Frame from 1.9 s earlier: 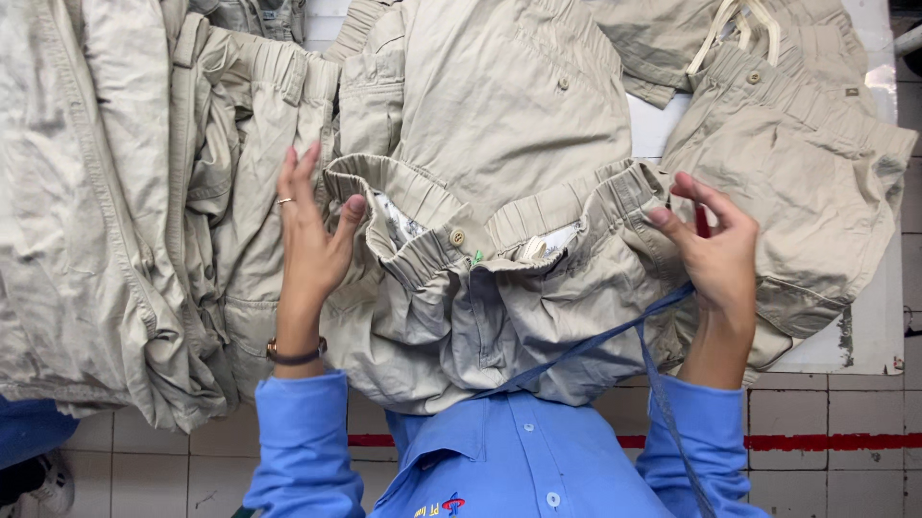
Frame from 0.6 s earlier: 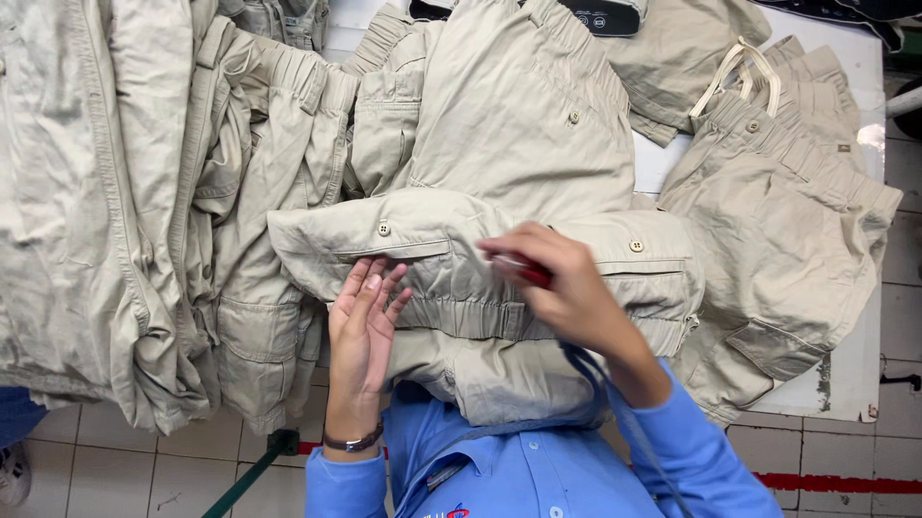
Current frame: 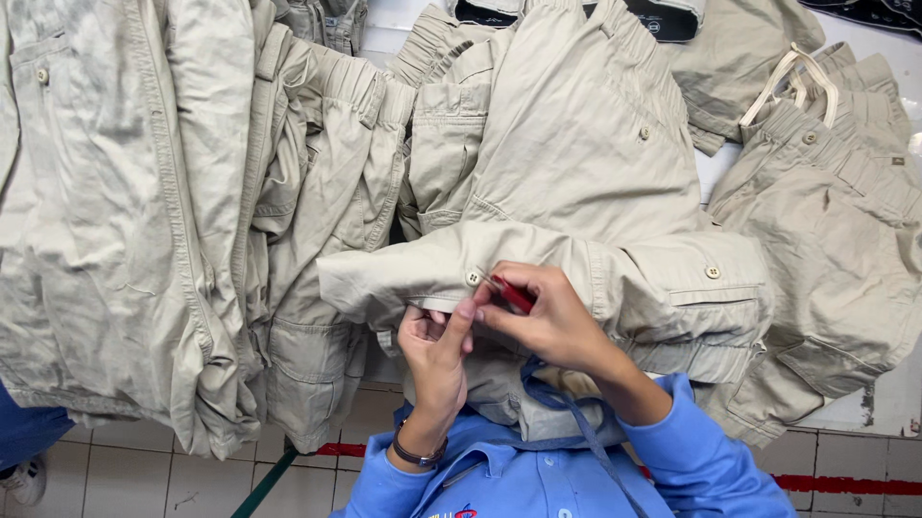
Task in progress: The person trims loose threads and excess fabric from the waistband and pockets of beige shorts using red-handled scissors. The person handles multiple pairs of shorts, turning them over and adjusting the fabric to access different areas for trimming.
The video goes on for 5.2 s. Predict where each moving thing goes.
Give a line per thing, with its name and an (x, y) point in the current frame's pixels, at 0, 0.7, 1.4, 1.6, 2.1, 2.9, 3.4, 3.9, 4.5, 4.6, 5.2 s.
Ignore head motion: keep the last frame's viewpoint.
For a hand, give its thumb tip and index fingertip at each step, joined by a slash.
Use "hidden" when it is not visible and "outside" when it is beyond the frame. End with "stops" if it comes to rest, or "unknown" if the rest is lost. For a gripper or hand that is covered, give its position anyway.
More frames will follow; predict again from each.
beige cargo shorts: (555, 281) (541, 271) (554, 285) (551, 289) (555, 297) (555, 287) (563, 294) (575, 297) (585, 301) (583, 302) (601, 289)
red-handled thread snips: (510, 294) (518, 304) (525, 326) (520, 327) (524, 366) (538, 342) (565, 353) (570, 371) (579, 336) (591, 349) (575, 341)
left hand: (468, 305)/(446, 324) (478, 323)/(482, 322) (469, 344)/(463, 351) (465, 344)/(466, 350) (480, 339)/(479, 366) (489, 359)/(472, 401) (504, 375)/(489, 345) (505, 393)/(505, 398) (542, 411)/(523, 351) (542, 393)/(519, 357) (527, 370)/(521, 380)
right hand: (475, 315)/(477, 307) (476, 315)/(488, 311) (481, 335)/(489, 336) (479, 339)/(487, 341) (494, 364)/(483, 336) (513, 362)/(523, 326) (534, 375)/(544, 340) (561, 358)/(530, 331) (541, 355)/(540, 365) (540, 362)/(537, 370) (532, 337)/(542, 321)

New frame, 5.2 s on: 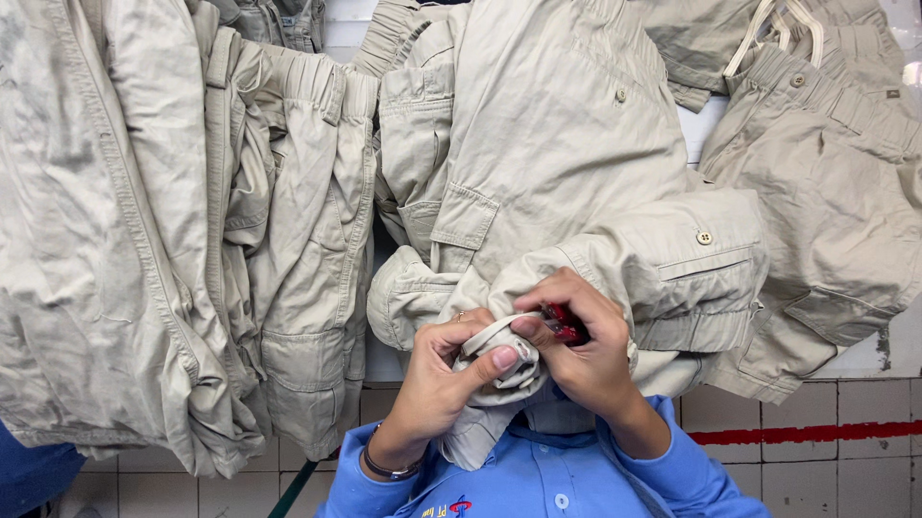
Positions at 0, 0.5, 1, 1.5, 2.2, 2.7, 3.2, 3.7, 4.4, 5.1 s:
beige cargo shorts: (583, 266) (587, 295) (587, 293) (587, 296) (592, 284) (566, 297) (585, 307) (586, 290) (569, 298) (583, 310)
red-handled thread snips: (562, 324) (573, 365) (595, 357) (607, 364) (546, 316) (634, 339) (712, 383) (603, 355) (618, 329) (633, 382)
left hand: (514, 360)/(512, 371) (510, 357)/(519, 372) (517, 369)/(521, 377) (513, 369)/(523, 380) (468, 368)/(497, 391) (542, 412)/(537, 347) (533, 381)/(527, 332) (559, 416)/(559, 380) (521, 400)/(511, 398) (452, 336)/(463, 339)
right hand: (517, 325)/(526, 307) (563, 367)/(574, 348) (564, 366)/(583, 338) (573, 381)/(590, 336) (518, 323)/(528, 321) (590, 339)/(584, 324) (627, 399)/(648, 379) (568, 345)/(568, 351) (565, 357)/(565, 313) (584, 384)/(565, 393)

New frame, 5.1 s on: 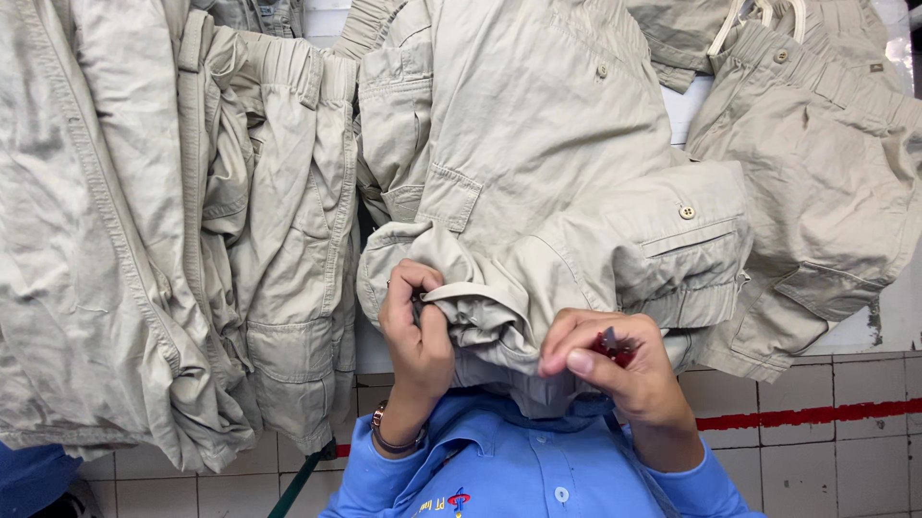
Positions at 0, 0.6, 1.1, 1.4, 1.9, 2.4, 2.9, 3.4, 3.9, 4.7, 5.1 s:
red-handled thread snips: (612, 350) (601, 304) (615, 320) (625, 348) (621, 387) (580, 369) (615, 353) (580, 350) (586, 416) (578, 374) (567, 321)
left hand: (431, 313)/(442, 315) (516, 350)/(518, 327) (551, 361)/(525, 349) (502, 365)/(510, 365) (500, 367)/(513, 368) (507, 366)/(521, 366) (513, 344)/(506, 366) (515, 345)/(511, 371) (522, 337)/(513, 360) (469, 339)/(454, 341) (460, 337)/(462, 289)
right hand: (563, 354)/(546, 365) (558, 324)/(555, 332) (563, 328)/(558, 344) (554, 348)/(559, 337) (586, 389)/(588, 399) (555, 358)/(560, 362) (563, 382)/(599, 327) (557, 368)/(573, 331) (556, 392)/(566, 388) (574, 332)/(577, 344) (548, 299)/(539, 306)

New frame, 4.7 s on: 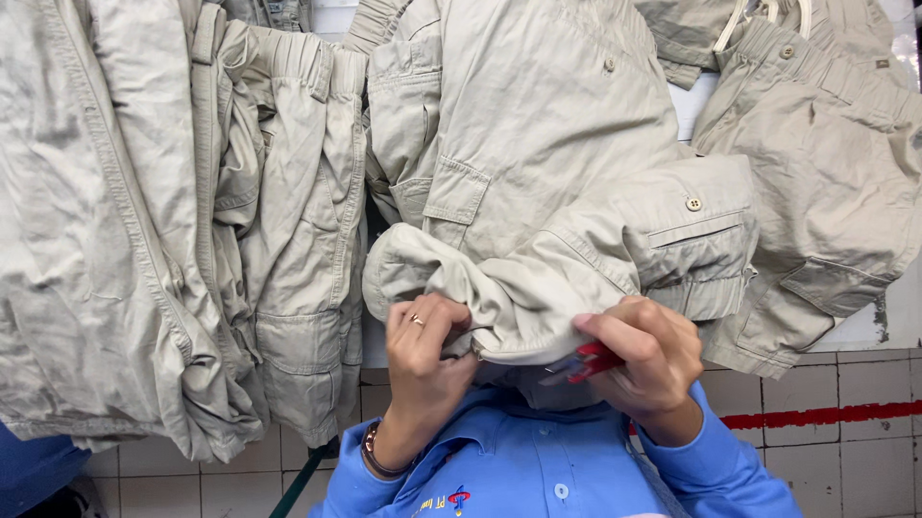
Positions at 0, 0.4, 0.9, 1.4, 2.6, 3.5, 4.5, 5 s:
beige cargo shorts: (562, 276) (562, 255) (565, 263) (568, 264) (564, 270) (565, 270) (564, 275) (522, 281)
red-handled thread snips: (585, 361) (575, 308) (553, 331) (567, 324) (558, 353) (546, 357) (541, 385) (677, 279)
left hand: (476, 329)/(462, 330) (468, 326)/(471, 277) (481, 296)/(493, 277) (505, 318)/(501, 302) (502, 351)/(510, 316) (486, 345)/(498, 324) (426, 343)/(457, 304) (396, 305)/(405, 263)
right hand: (581, 320)/(584, 332) (555, 287)/(547, 293) (543, 319)/(544, 306) (528, 313)/(538, 311) (528, 325)/(535, 332) (515, 341)/(513, 341) (513, 371)/(511, 341) (633, 275)/(651, 250)

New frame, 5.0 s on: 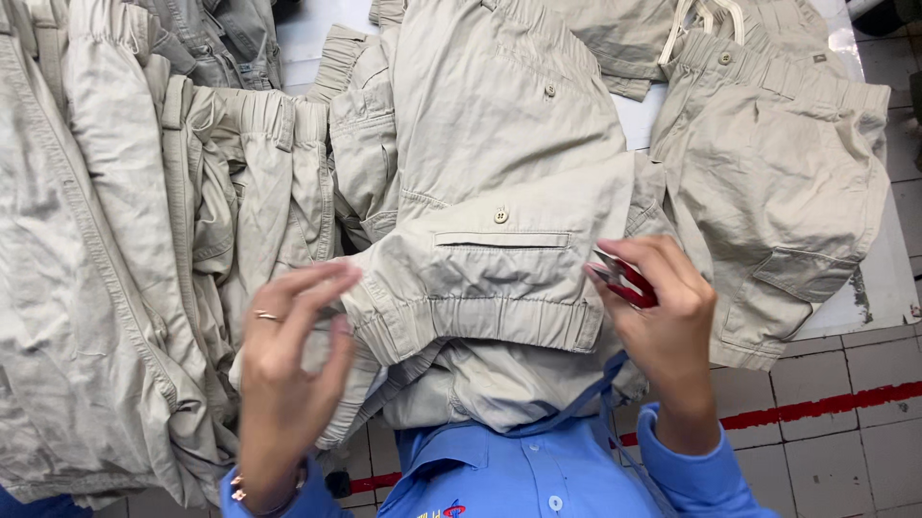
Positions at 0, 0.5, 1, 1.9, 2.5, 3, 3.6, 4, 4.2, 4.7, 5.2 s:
beige cargo shorts: (475, 295) (474, 279) (481, 301) (467, 295) (472, 310) (462, 330) (470, 326) (471, 330) (472, 331) (476, 335) (482, 336)
red-handled thread snips: (622, 278) (529, 330) (566, 336) (533, 321) (572, 351) (597, 329) (571, 329) (557, 346) (564, 348) (573, 350) (590, 348)
left hand: (356, 330)/(361, 289) (485, 294)/(491, 271) (519, 334)/(516, 335) (506, 314)/(507, 329) (518, 344)/(516, 344) (547, 380)/(534, 334) (519, 364)/(523, 369) (508, 344)/(527, 337) (512, 347)/(526, 335) (520, 352)/(532, 344) (528, 353)/(532, 357)
right hand: (583, 279)/(595, 253) (521, 322)/(523, 301) (525, 336)/(543, 328) (518, 317)/(515, 311) (547, 343)/(543, 337) (554, 343)/(569, 368) (546, 334)/(556, 308) (535, 362)/(565, 329) (545, 363)/(570, 338) (558, 360)/(577, 338) (570, 355)/(585, 334)

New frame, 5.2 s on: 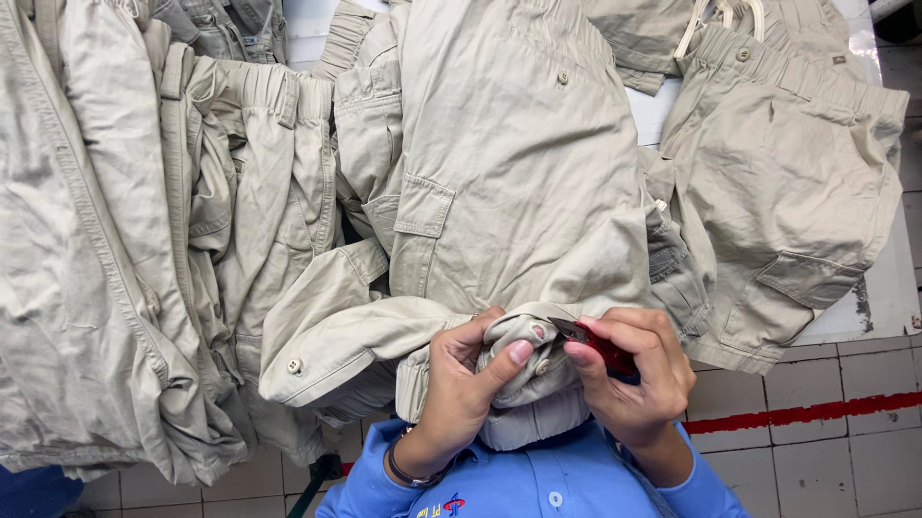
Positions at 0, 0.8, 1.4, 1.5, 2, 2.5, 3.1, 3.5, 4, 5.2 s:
beige cargo shorts: (483, 328) (479, 323) (471, 314) (470, 311) (478, 319) (481, 317) (480, 318) (484, 316) (479, 317) (486, 293)
red-handled thread snips: (594, 345) (585, 331) (574, 293) (558, 297) (557, 355) (558, 356) (572, 356) (542, 400) (589, 367) (594, 323)
left hand: (529, 348)/(533, 352) (510, 331)/(482, 304) (536, 401)/(518, 371) (525, 385)/(509, 371) (488, 351)/(508, 354) (495, 349)/(513, 354) (505, 351)/(511, 355) (513, 352)/(516, 352) (516, 350)/(506, 354) (491, 319)/(489, 319)
right hand: (573, 352)/(589, 331) (541, 339)/(560, 333) (537, 302)/(542, 297) (531, 303)/(535, 279) (549, 374)/(564, 335) (544, 374)/(560, 334) (550, 377)/(563, 334) (524, 374)/(525, 354) (551, 386)/(581, 332) (551, 318)/(547, 323)

